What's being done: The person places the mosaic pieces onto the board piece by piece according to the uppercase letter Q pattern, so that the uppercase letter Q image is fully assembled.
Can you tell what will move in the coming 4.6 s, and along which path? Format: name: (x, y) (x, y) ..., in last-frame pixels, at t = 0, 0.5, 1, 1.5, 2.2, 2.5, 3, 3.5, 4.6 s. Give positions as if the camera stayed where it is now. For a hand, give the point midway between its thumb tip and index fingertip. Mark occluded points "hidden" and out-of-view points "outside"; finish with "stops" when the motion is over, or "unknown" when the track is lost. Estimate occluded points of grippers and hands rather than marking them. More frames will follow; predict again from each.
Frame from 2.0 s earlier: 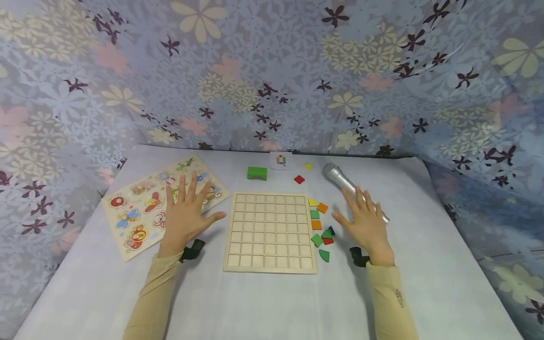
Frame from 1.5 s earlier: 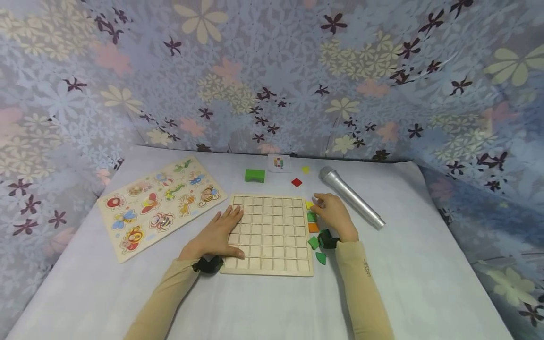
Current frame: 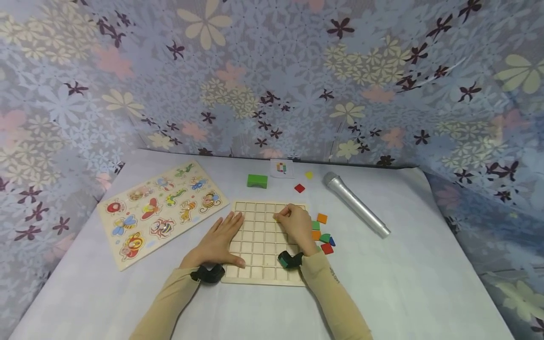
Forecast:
yellow quarter-circle tile: (292, 215) (281, 217) stops
yellow quarter-circle tile: (309, 176) (309, 176) hidden hidden (316, 204) (305, 199) (261, 211) (260, 215) (261, 215)
right hand: (285, 215) (312, 174) (312, 178) (315, 199) (321, 201) (309, 198) (267, 208) (266, 211) (269, 214)

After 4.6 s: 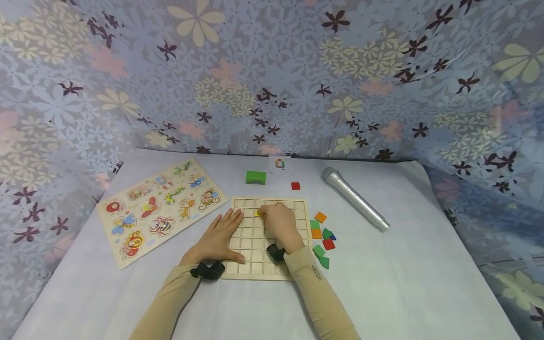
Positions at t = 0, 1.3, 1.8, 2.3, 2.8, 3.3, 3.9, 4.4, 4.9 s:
red square tile: (296, 186) (299, 194) (267, 206) (268, 213) stops
red square tile: (329, 245) (329, 245) (329, 245) (329, 245) (329, 245) (329, 245) (331, 238) (332, 212) (289, 221)
green quarter-circle tile: (327, 233) (327, 233) (327, 233) (327, 233) (327, 233) (327, 233) (327, 233) (323, 219) (324, 220)
right hand: (268, 212) (306, 192) (276, 203) (274, 210) (318, 196) (345, 234) (334, 238) (333, 215) (297, 219)

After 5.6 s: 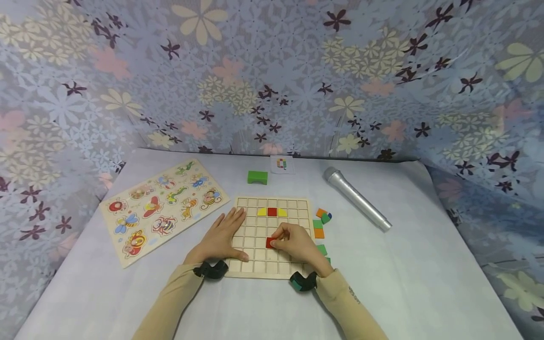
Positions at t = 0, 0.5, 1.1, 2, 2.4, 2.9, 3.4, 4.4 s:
green square tile: (318, 224) (318, 224) (318, 223) (298, 218) (283, 227) (281, 232) stops
green square tile: (321, 249) (321, 249) (321, 249) (321, 249) (321, 249) (321, 249) (321, 249) (319, 219)
orange square tile: (319, 233) (319, 233) (319, 233) (319, 233) (319, 233) (319, 233) (319, 233) (324, 207)
green quarter-circle tile: (328, 261) (328, 261) (328, 261) (328, 261) (328, 261) (328, 261) (328, 261) (318, 231)
right hand: (279, 240) (282, 235) (322, 218) (306, 213) (291, 224) (291, 229) (334, 231) (322, 219)

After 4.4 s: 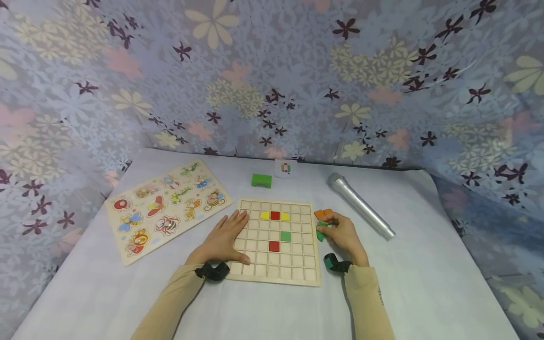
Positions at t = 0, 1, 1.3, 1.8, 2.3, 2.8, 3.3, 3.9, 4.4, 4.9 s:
green square tile: (322, 224) (286, 225) stops
orange square tile: (320, 214) (320, 214) (320, 214) (320, 214) (321, 216) (320, 212) (307, 210) (264, 231) (262, 235) (262, 235)
right hand: (325, 224) (293, 220) (293, 219) (331, 210) (328, 215) (328, 211) (316, 209) (274, 225) (269, 231) (269, 230)

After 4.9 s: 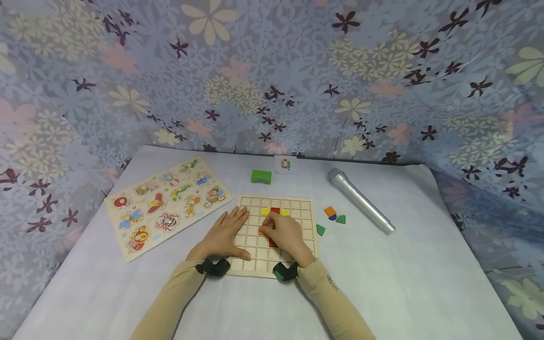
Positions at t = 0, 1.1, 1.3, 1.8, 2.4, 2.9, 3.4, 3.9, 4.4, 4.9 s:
orange square tile: (330, 212) (319, 211) (320, 210) (321, 213) (281, 211) (264, 220) stops
green quarter-circle tile: (341, 219) (341, 219) (341, 219) (341, 219) (341, 219) (341, 219) (341, 219) (341, 219) (330, 210) (300, 229)
right hand: (269, 227) (326, 210) (326, 210) (325, 212) (291, 210) (273, 218) (299, 206) (335, 212) (328, 211) (307, 225)

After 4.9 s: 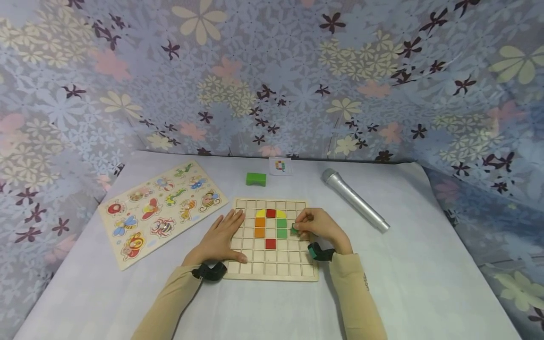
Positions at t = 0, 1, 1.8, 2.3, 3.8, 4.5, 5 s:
green quarter-circle tile: (295, 230) (281, 243) (281, 243) (281, 243) (281, 243) hidden hidden
green quarter-circle tile: hidden hidden (314, 215) (314, 217) (282, 226) (258, 243) (260, 244)
right hand: (302, 225) (312, 223) (319, 212) (318, 215) (287, 220) (265, 241) (270, 236)

